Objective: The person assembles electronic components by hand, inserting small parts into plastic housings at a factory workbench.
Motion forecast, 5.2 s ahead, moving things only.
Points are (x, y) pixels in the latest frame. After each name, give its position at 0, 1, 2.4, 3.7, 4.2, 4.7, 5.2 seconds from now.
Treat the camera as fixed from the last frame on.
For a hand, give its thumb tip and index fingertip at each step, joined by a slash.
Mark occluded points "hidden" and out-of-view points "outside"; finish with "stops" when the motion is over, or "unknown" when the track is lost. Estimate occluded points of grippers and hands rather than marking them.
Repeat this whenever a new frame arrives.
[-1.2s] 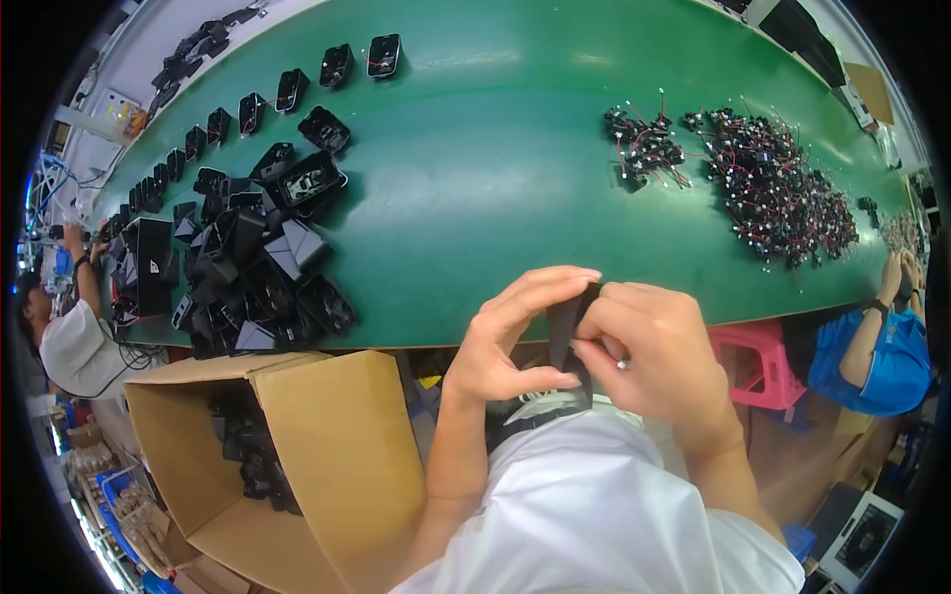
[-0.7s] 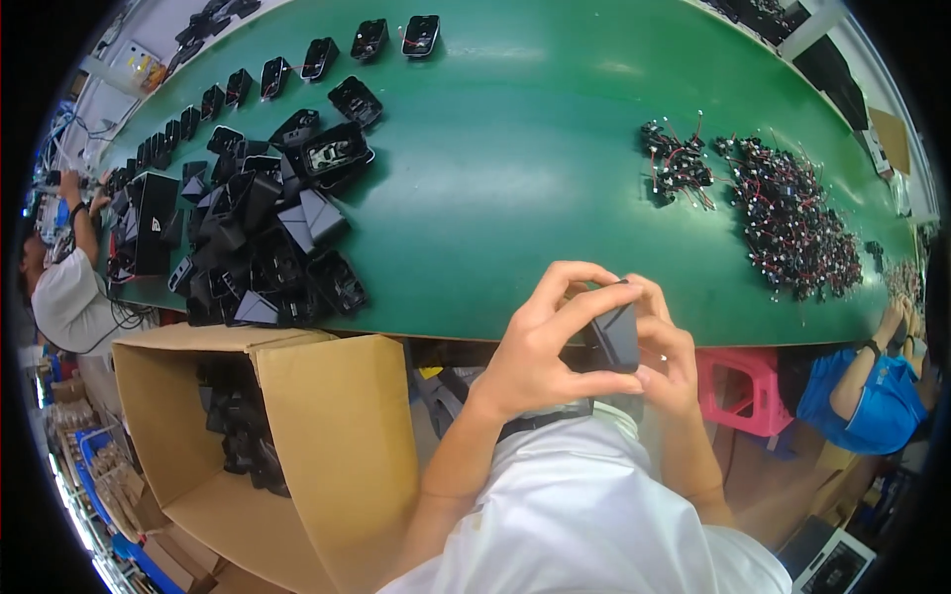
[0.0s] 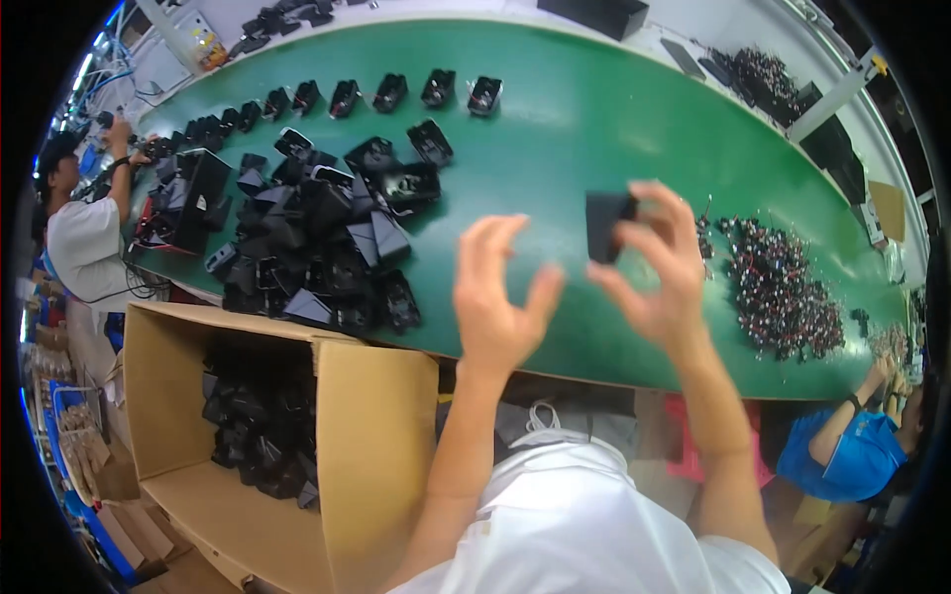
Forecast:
black plastic housing: (609, 226) (519, 94) stops
black plastic housing: (407, 187) (545, 231) (611, 339) (621, 354) (630, 355) (627, 339) (624, 333)
left hand: (557, 263)/(524, 222) (547, 255)/(537, 229) (605, 363)/(609, 313) (603, 383)/(616, 315) (619, 346)/(634, 327) (636, 379)/(639, 305) (637, 364)/(632, 302)
right hand: (594, 263)/(617, 236) (696, 274)/(702, 268) (684, 329)/(683, 319) (622, 354)/(629, 344) (643, 355)/(645, 328) (634, 367)/(634, 336) (634, 358)/(639, 343)

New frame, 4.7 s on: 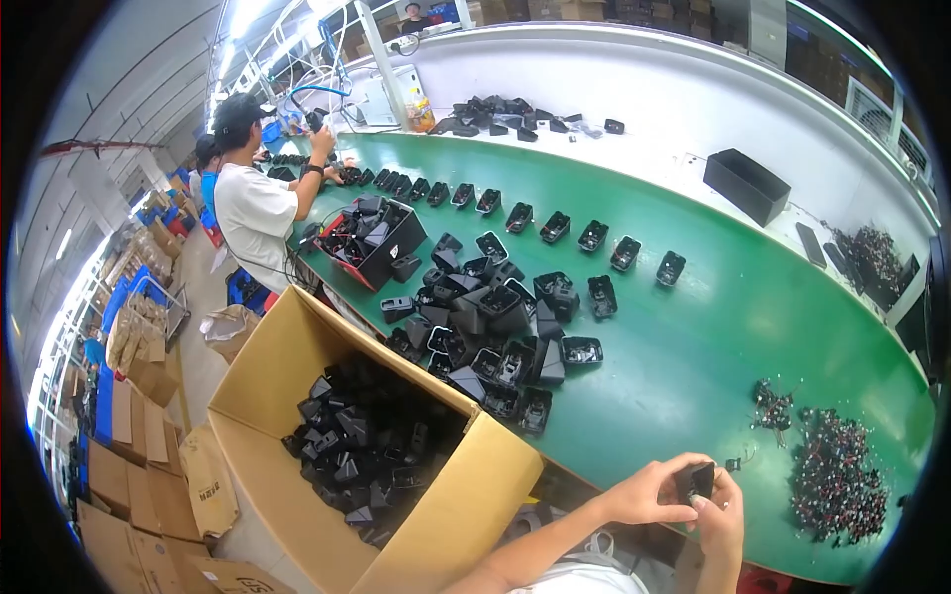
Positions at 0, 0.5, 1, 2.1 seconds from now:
black plastic housing: (694, 481) (693, 477) (689, 473) (687, 283)
black plastic housing: (582, 350) (582, 350) (582, 350) (638, 376)
left hand: (690, 517)/(712, 461) (694, 508)/(707, 459) (708, 493)/(708, 465) (654, 424)/(657, 395)
right hand: (691, 507)/(700, 485) (694, 503)/(702, 493) (683, 512)/(700, 494) (765, 431)/(768, 429)

